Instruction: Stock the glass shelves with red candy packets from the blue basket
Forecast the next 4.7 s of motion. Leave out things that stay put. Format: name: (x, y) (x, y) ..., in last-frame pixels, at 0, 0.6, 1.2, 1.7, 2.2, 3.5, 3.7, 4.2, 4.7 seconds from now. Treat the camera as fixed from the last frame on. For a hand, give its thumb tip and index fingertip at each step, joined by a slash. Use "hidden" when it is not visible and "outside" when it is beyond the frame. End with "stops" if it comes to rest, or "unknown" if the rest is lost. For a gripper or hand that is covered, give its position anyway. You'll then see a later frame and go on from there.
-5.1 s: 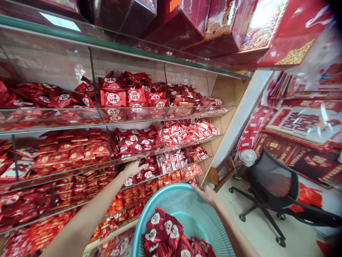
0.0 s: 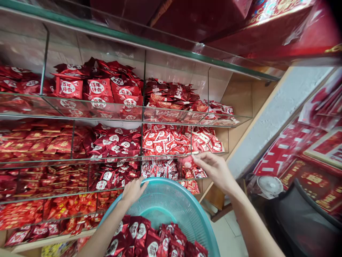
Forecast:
blue plastic basket: (159, 223) (158, 226) (154, 215) (158, 214) (157, 212) (158, 222) stops
red and white candy packet: (187, 162) (158, 200) (148, 211) stops
red and white candy packet: hidden hidden hidden hidden hidden (178, 208) (178, 211) (179, 215) (179, 216)
right hand: (195, 161)/(194, 162) (166, 205)/(163, 208) (157, 216)/(152, 218) (174, 166)/(168, 163) (185, 144)/(183, 145) (163, 202)/(168, 200) (163, 205)/(167, 205) (164, 212)/(168, 210) (165, 212)/(169, 211)

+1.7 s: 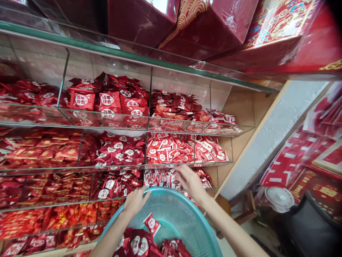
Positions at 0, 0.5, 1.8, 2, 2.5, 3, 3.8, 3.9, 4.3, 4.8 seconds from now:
blue plastic basket: (161, 227) (161, 225) (162, 237) (162, 236) (162, 237) (162, 237) (160, 236) stops
red and white candy packet: hidden hidden (184, 221) (185, 225) (186, 229) (186, 231) (160, 214) (157, 216) (153, 224) (151, 214)
right hand: (178, 176)/(172, 172) (190, 153)/(187, 154) (168, 214)/(173, 212) (168, 217)/(172, 217) (170, 225)/(174, 223) (171, 225)/(175, 225) (159, 202)/(162, 207) (157, 203)/(160, 208) (156, 210)/(158, 213) (156, 204)/(159, 208)

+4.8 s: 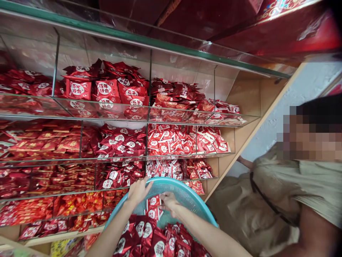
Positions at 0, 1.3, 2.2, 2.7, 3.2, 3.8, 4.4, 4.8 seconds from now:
blue plastic basket: (161, 221) (164, 217) (162, 223) (162, 219) (164, 217) (164, 214) (164, 220) (162, 219)
red and white candy packet: (154, 202) (151, 208) hidden hidden hidden hidden hidden hidden
red and white candy packet: hidden hidden (156, 203) (148, 207) (147, 207) (147, 207) (147, 207) hidden
red and white candy packet: hidden hidden hidden hidden hidden (191, 139) (162, 179) (153, 201)
right hand: (158, 193)/(161, 197) (177, 144)/(175, 145) (161, 199)/(162, 199) (154, 205)/(154, 205) (179, 156)/(175, 154) (194, 141)/(193, 139) (168, 174)/(168, 178) (158, 196)/(160, 197)

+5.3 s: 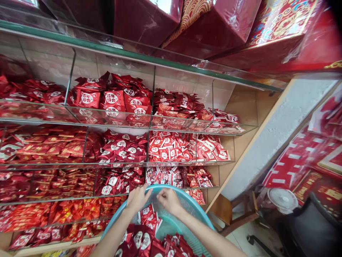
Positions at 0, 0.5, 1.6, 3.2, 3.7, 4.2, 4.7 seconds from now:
blue plastic basket: (161, 226) (163, 225) (161, 235) (163, 233) (163, 234) (163, 234) (164, 231)
red and white candy packet: hidden (173, 154) (168, 213) (158, 214) (155, 216) hidden hidden
right hand: (158, 195)/(158, 199) (173, 161)/(171, 158) (164, 208)/(166, 209) (163, 224)/(160, 209) (165, 218)/(159, 211) (169, 230)/(164, 224) unknown

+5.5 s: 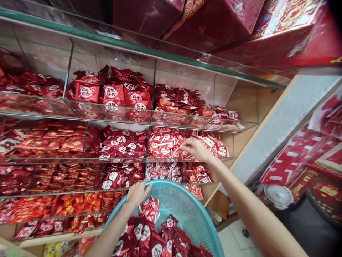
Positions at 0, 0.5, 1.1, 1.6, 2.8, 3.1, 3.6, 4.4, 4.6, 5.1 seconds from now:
blue plastic basket: (163, 223) (163, 229) (162, 229) (164, 232) (164, 231) (164, 229) (164, 225) stops
red and white candy packet: (180, 149) (167, 201) (158, 216) (155, 217) stops
dark red candy packet: (170, 223) (170, 223) (170, 223) (170, 223) (168, 236) (165, 254) (165, 248) stops
right hand: (181, 147)/(182, 150) (164, 190)/(163, 194) (157, 221)/(159, 218) (166, 218)/(164, 213) (173, 244)/(168, 234) (170, 255)/(165, 249) (171, 190)/(172, 189) (178, 141)/(182, 139) (179, 142)/(182, 137) (179, 145)/(181, 139)

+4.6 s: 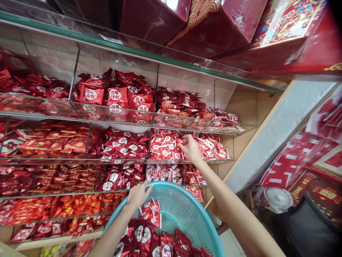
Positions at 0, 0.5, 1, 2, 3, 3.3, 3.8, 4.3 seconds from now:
red and white candy packet: (180, 143) (181, 143) (159, 199) (159, 208) (163, 212) stops
right hand: (179, 143)/(182, 139) (180, 146)/(181, 141) (164, 205)/(162, 197) (166, 216)/(159, 208) (162, 154)/(168, 153) (162, 154)/(167, 153) (163, 156)/(169, 154) (169, 155)/(172, 155)

